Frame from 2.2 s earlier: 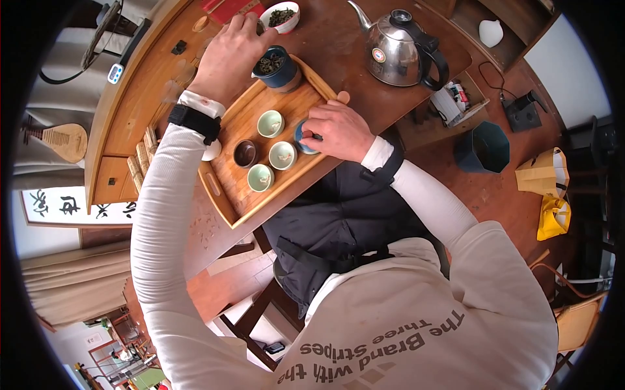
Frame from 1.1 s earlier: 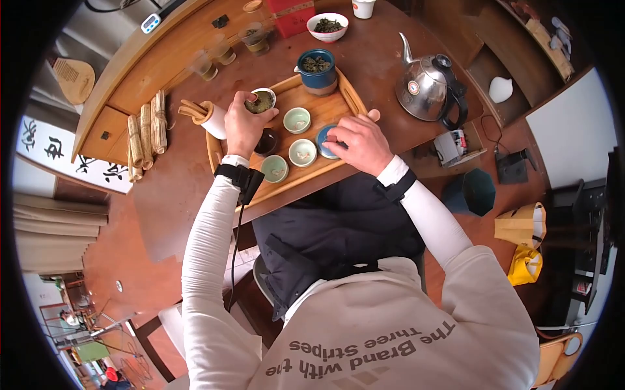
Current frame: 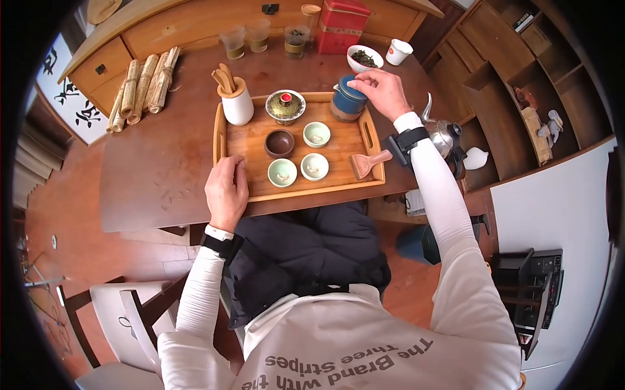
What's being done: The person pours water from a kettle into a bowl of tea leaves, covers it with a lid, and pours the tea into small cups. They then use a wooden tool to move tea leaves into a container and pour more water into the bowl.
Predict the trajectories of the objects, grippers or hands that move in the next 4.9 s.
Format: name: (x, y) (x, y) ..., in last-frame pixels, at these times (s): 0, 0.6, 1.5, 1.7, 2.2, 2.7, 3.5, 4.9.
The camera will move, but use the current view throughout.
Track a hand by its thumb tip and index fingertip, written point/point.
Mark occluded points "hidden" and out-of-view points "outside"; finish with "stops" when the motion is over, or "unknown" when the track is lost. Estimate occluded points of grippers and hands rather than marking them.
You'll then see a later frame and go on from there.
blue teapot lid with red knob: (353, 87) (352, 88) (352, 88) (352, 88) (351, 89) (350, 89) (345, 81) (330, 108)
right hand: (350, 85)/(358, 80) (356, 131)/(356, 122) (360, 88)/(368, 62) (353, 105)/(356, 74) (342, 114)/(348, 74) (340, 111)/(348, 76) (344, 107)/(336, 67) (346, 124)/(313, 102)

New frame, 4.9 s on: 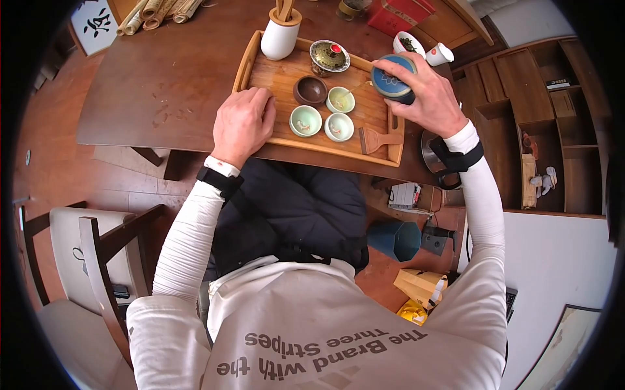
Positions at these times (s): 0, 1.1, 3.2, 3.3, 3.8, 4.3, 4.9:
blue ceramic teapot: (394, 82) (391, 87) (383, 111) (381, 108) (334, 107) (343, 97) (350, 94)
blue teapot lid with red knob: (394, 75) (390, 82) (381, 104) (382, 100) (332, 104) (343, 94) (348, 91)
right hand: (395, 97)/(378, 62) (390, 105)/(378, 68) (382, 130)/(367, 94) (378, 125)/(367, 85) (345, 128)/(313, 100) (358, 116)/(323, 88) (364, 112)/(326, 84)

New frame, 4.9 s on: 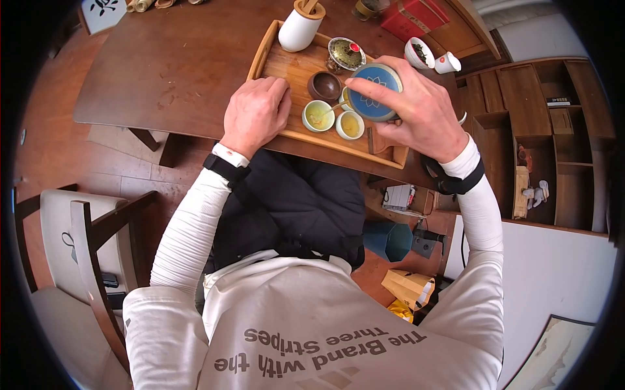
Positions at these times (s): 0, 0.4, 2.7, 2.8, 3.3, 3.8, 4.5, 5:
blue ceramic teapot: (376, 95) (359, 103) (393, 53) (391, 54) (375, 64) (369, 68) (431, 52) (408, 79)
blue teapot lid with red knob: (374, 92) (357, 100) (392, 48) (390, 49) (373, 60) (368, 64) (453, 42) (420, 70)
right hand: (384, 113)/(354, 82) (365, 124)/(338, 95) (398, 68)/(373, 36) (396, 69)/(370, 37) (377, 81)/(354, 50) (373, 87)/(350, 56) (431, 57)/(455, 23) (402, 79)/(424, 51)

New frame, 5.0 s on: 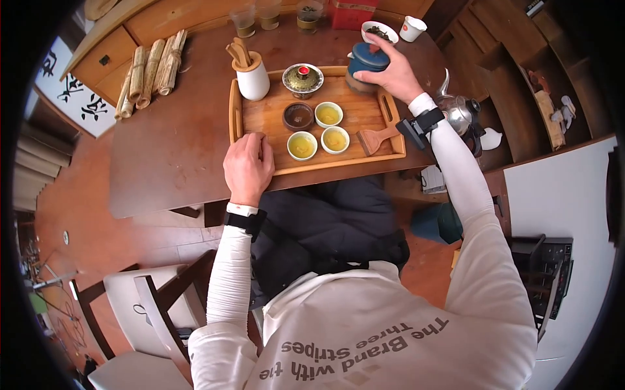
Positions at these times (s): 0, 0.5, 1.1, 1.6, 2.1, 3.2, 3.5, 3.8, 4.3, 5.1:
pale green teacup: (302, 146) (302, 146) (302, 146) (303, 145) (301, 145) (290, 52) (284, 27) (300, 28) outside (325, 67)
left hand: (266, 140)/(263, 142) (266, 138)/(264, 140) (307, 161)/(288, 136) (310, 158)/(293, 140) (309, 158)/(292, 138) (303, 64)/(279, 43) (295, 35)/(274, 21) (310, 35)/(289, 20) outside (333, 83)/(314, 57)
right hand: (358, 74)/(365, 35) (357, 87)/(363, 45) (424, 136)/(423, 149) (417, 131)/(416, 146) stops

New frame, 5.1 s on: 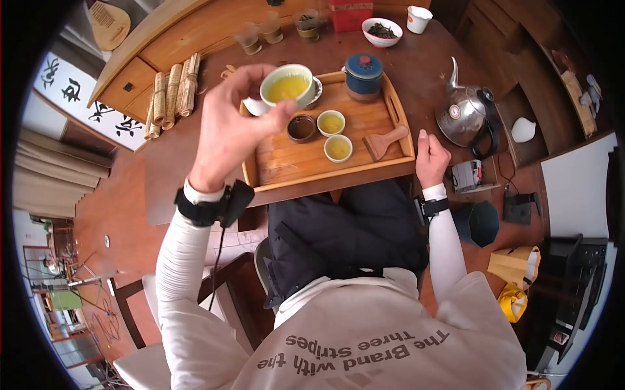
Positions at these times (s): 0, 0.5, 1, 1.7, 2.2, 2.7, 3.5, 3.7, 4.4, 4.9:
pale green teacup: (287, 88) (289, 146) (295, 155) (295, 141) (290, 122) (282, 121) (296, 159) (303, 160) stops
pale green teacup: (338, 148) (338, 148) (338, 148) (338, 148) (338, 148) (338, 148) (338, 148) (338, 148) (338, 146) (304, 120)
left hand: (291, 104)/(278, 79) (291, 163)/(280, 135) (300, 168)/(285, 148) (301, 155)/(285, 133) (291, 137)/(287, 111) (288, 134)/(271, 113) (306, 171)/(285, 150) (326, 164)/(303, 140) (346, 157)/(329, 138) (316, 132)/(298, 114)

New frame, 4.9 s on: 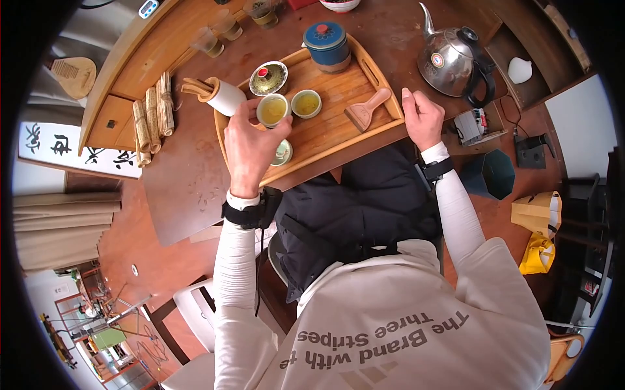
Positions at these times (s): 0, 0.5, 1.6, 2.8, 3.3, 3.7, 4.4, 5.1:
pale green teacup: (272, 110) (253, 119) (311, 101) (437, 25) (430, 32) (422, 38) (327, 124) (327, 126)
steel kettle lid with black knob: (466, 36) (466, 36) (466, 36) (506, 55) stops
left hand: (286, 119)/(263, 106) (265, 129)/(246, 112) (323, 112)/(304, 93) (450, 42)/(429, 14) (473, 36)/(486, 32) (434, 54)/(418, 25) (336, 137)/(314, 118) (308, 114)/(304, 88)
right hand: (404, 90)/(415, 107) (404, 91)/(413, 107) (500, 57)/(503, 57) (501, 66)/(512, 57) stops

